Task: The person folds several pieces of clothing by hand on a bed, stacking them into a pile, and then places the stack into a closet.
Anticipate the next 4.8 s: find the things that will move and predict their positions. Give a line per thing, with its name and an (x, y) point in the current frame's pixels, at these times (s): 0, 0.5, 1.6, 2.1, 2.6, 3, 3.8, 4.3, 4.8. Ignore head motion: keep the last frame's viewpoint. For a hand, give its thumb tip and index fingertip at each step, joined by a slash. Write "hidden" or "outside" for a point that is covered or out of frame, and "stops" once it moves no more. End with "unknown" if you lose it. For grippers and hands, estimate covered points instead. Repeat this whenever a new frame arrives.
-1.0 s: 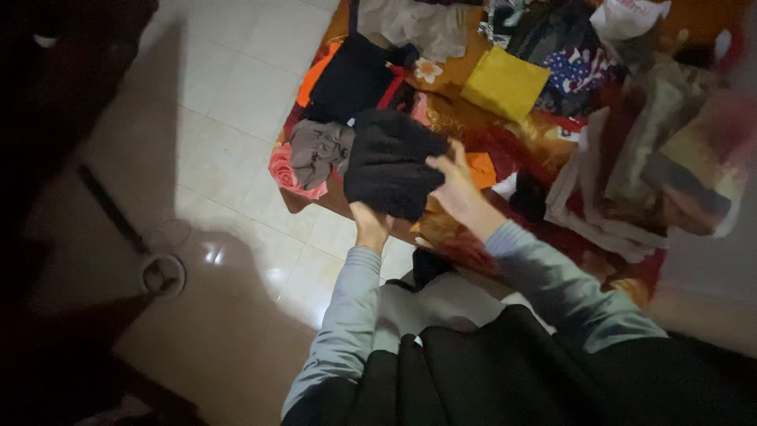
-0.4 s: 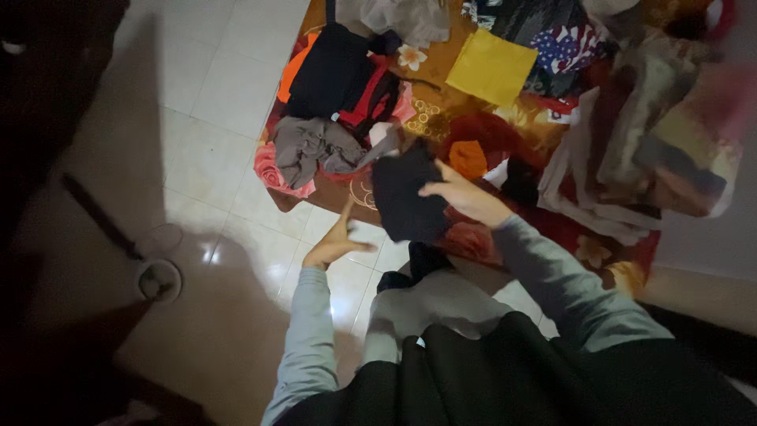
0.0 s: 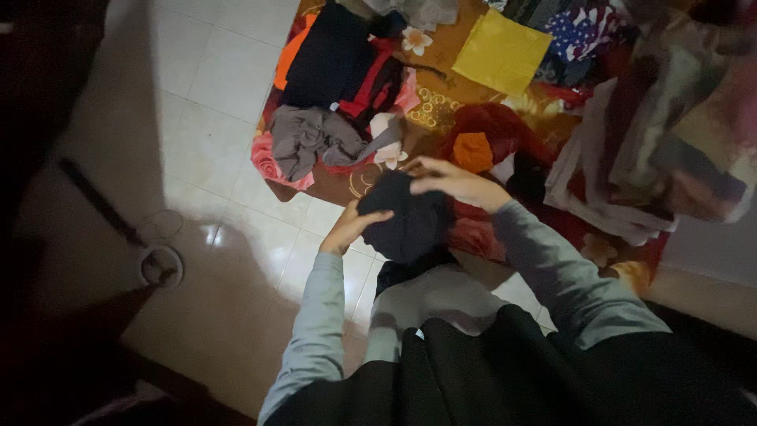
folded black garment: (406, 217) (367, 191) (326, 208) (250, 262) (167, 317) (77, 389) outside outside (95, 391)
small folded orange garment: (472, 151) (467, 152) (348, 173) (252, 251) (134, 320) (22, 399) outside outside (48, 396)
dark wooden closet door: (71, 325) (71, 325) (71, 325) (71, 325) (71, 325) (71, 325) outside outside outside
left hand: (392, 221)/(390, 209) (362, 195)/(354, 185) (325, 207)/(318, 201) (263, 265)/(253, 253) (162, 331)/(154, 324) (65, 405)/(63, 399) outside outside (66, 417)/(88, 402)
right hand: (413, 193)/(404, 173) (476, 160)/(487, 155) (357, 179)/(350, 159) (267, 248)/(261, 230) (157, 301)/(157, 287) (43, 351)/(46, 336) outside outside (39, 364)/(37, 363)

